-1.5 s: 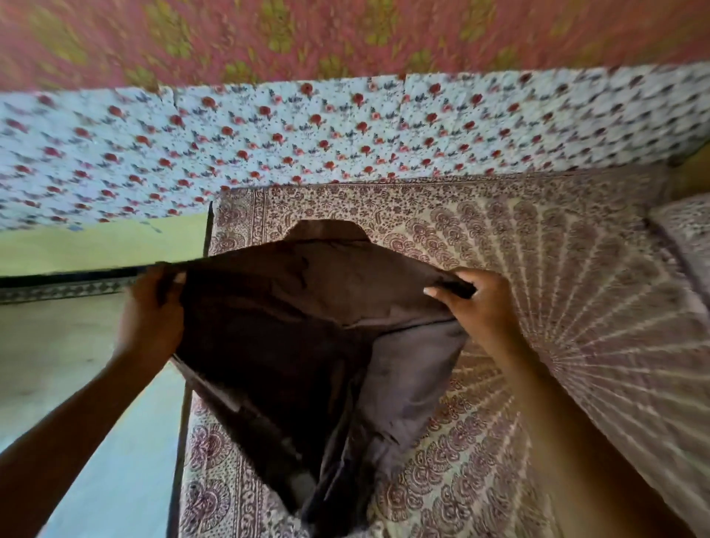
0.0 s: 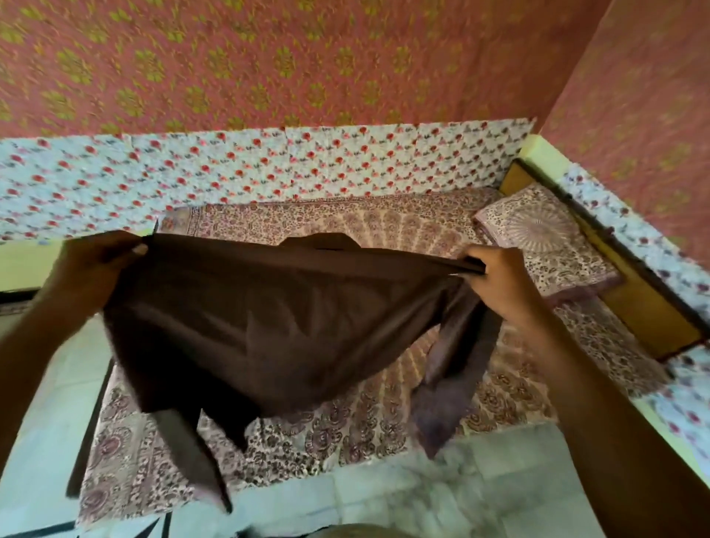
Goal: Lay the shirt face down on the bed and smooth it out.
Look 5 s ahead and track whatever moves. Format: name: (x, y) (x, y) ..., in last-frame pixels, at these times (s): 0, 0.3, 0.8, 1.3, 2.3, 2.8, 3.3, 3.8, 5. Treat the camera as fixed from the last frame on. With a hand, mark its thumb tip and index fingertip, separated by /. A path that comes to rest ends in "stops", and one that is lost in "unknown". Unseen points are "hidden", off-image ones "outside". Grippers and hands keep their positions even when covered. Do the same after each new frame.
dark brown long-sleeved shirt: (294, 338) (349, 346) (344, 306) (340, 303) (340, 298) (338, 296) (334, 307) stops
left hand: (147, 250)/(147, 247) (167, 241)/(176, 233) (240, 233)/(256, 218) (272, 256)/(271, 232) (309, 230)/(310, 227) (314, 228)/(314, 219) (325, 248)/(320, 242) (320, 252)/(315, 240) (319, 304)/(307, 291)
right hand: (465, 276)/(460, 266) (470, 225)/(462, 225) (437, 225)/(433, 223) (398, 232)/(395, 229) (361, 227)/(360, 225) (351, 231)/(349, 228) (342, 248)/(348, 240) (341, 256)/(345, 246) (361, 276)/(374, 271)

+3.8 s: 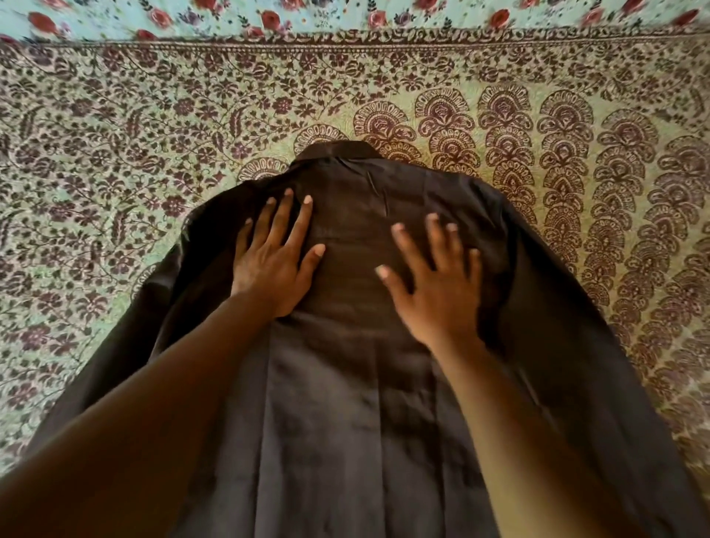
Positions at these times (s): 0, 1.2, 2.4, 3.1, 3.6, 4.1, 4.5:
left hand: (320, 247)/(306, 200) (296, 474)/(260, 412) outside outside outside outside outside
right hand: (384, 270)/(401, 230) (451, 386)/(491, 352) outside outside outside outside outside

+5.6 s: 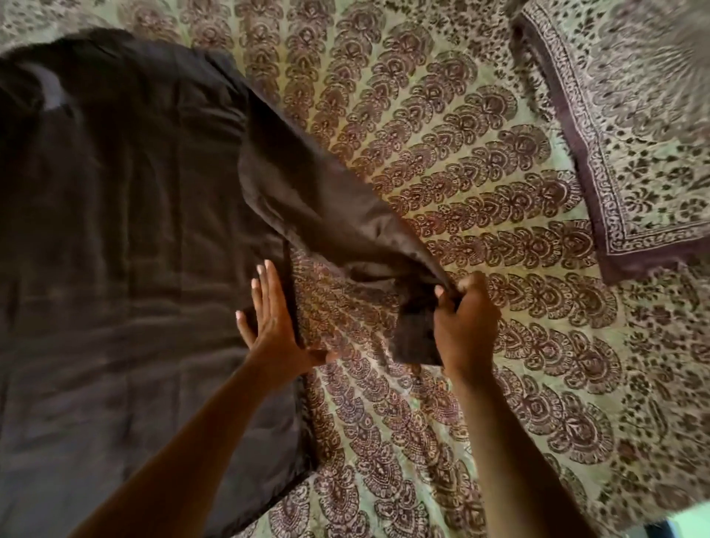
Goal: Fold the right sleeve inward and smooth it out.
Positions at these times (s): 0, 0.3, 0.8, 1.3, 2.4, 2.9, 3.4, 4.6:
dark brown long-sleeved shirt: (117, 288) (148, 283) (114, 273) (202, 207) (128, 277) stops
left hand: (348, 358)/(269, 265) (370, 361)/(295, 265) (349, 223)/(335, 182) (407, 155)/(383, 103) (339, 136)/(325, 100) (202, 144)/(180, 120) (198, 156)/(169, 126) (192, 149)/(168, 125)
right hand: (441, 288)/(452, 288) (480, 257)/(488, 255) (532, 194)/(532, 196) (538, 125)/(561, 130) (398, 148)/(401, 122) (269, 114)/(272, 80) (269, 84)/(288, 60) (330, 131)/(359, 96)

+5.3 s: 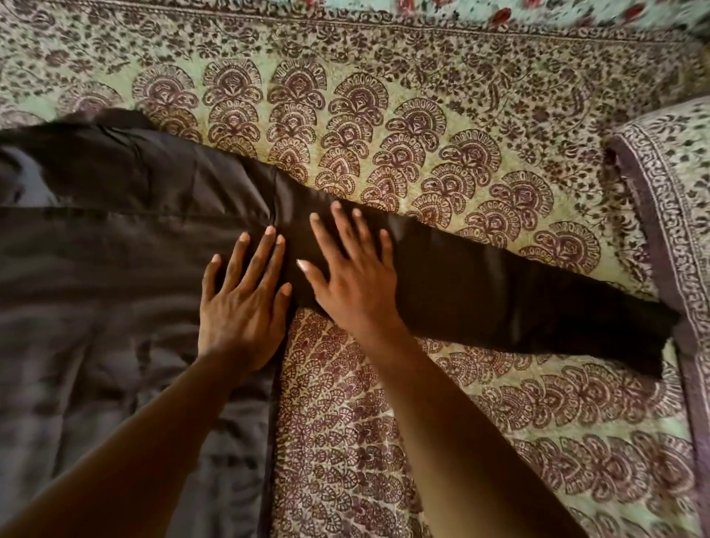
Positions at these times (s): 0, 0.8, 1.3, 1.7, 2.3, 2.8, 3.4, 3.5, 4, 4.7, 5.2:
dark brown long-sleeved shirt: (72, 399) (72, 399) (72, 399) (72, 399) (72, 399) (72, 399) (287, 347) (277, 350) (124, 371) stops
left hand: (282, 284)/(273, 240) (288, 281)/(277, 236) (283, 283)/(271, 237) (280, 281)/(271, 236) (461, 313)/(457, 264) (465, 313)/(459, 268) (464, 311)/(461, 266) (465, 313)/(465, 267) (460, 313)/(460, 267) (465, 315)/(462, 271) (468, 314)/(463, 268)
right hand: (309, 260)/(324, 217) (387, 259)/(409, 216) (315, 237)/(321, 199) (366, 264)/(378, 219) (509, 321)/(543, 280) (588, 308)/(595, 286) (669, 350)/(693, 337) (661, 349)/(688, 348) (516, 305)/(532, 268) (615, 330)/(676, 310) (557, 323)/(589, 285)

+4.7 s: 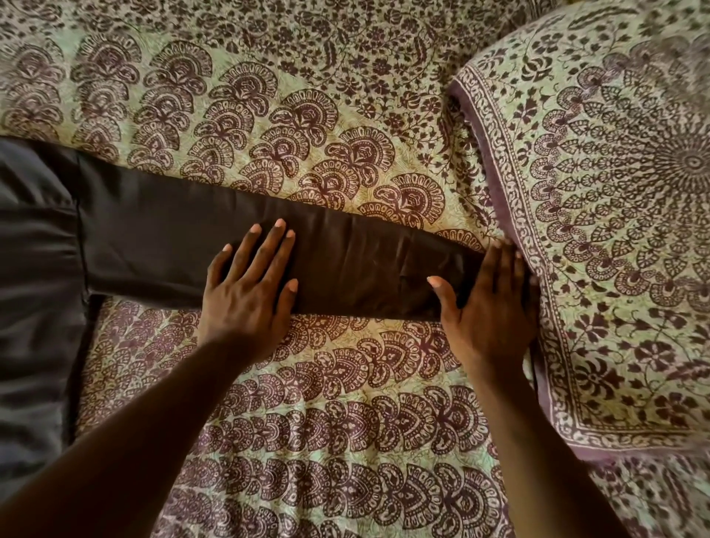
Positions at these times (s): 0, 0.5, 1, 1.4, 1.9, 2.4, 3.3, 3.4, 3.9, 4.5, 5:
left hand: (289, 280)/(283, 233) (291, 278)/(285, 231) (289, 273)/(282, 224) (202, 280)/(191, 243) (85, 294)/(71, 252) outside outside outside outside outside outside
right hand: (441, 273)/(506, 244) (388, 275)/(424, 232) (403, 284)/(439, 248) (269, 268)/(304, 216) (201, 246)/(250, 197) (86, 248)/(141, 196) outside outside/(58, 315) (14, 472)/(86, 421) outside outside

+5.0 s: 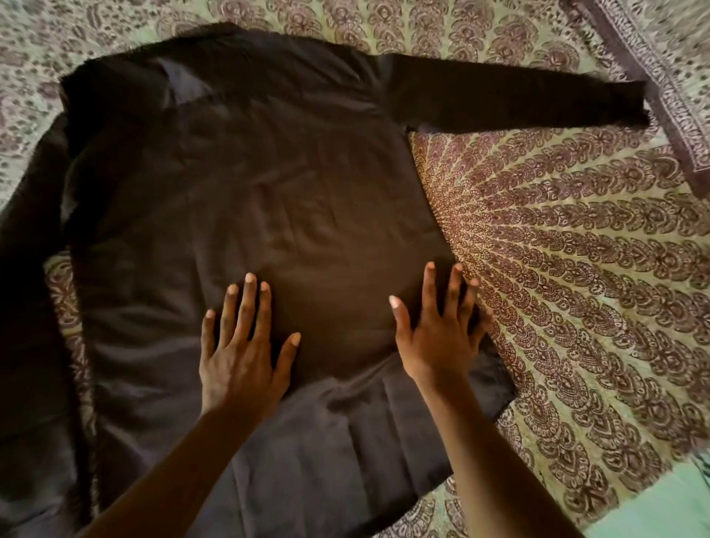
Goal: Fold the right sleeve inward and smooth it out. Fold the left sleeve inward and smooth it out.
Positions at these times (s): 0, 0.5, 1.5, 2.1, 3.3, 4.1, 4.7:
left hand: (290, 333)/(256, 288) (279, 372)/(251, 323) (275, 434)/(240, 384) (279, 473)/(235, 419) outside/(113, 506) (118, 537)/(90, 446) (81, 469)/(75, 395)
right hand: (401, 298)/(440, 270) (397, 351)/(430, 312) (420, 382)/(455, 343) (428, 408)/(466, 366) outside (217, 482)/(262, 425) (170, 455)/(212, 400)

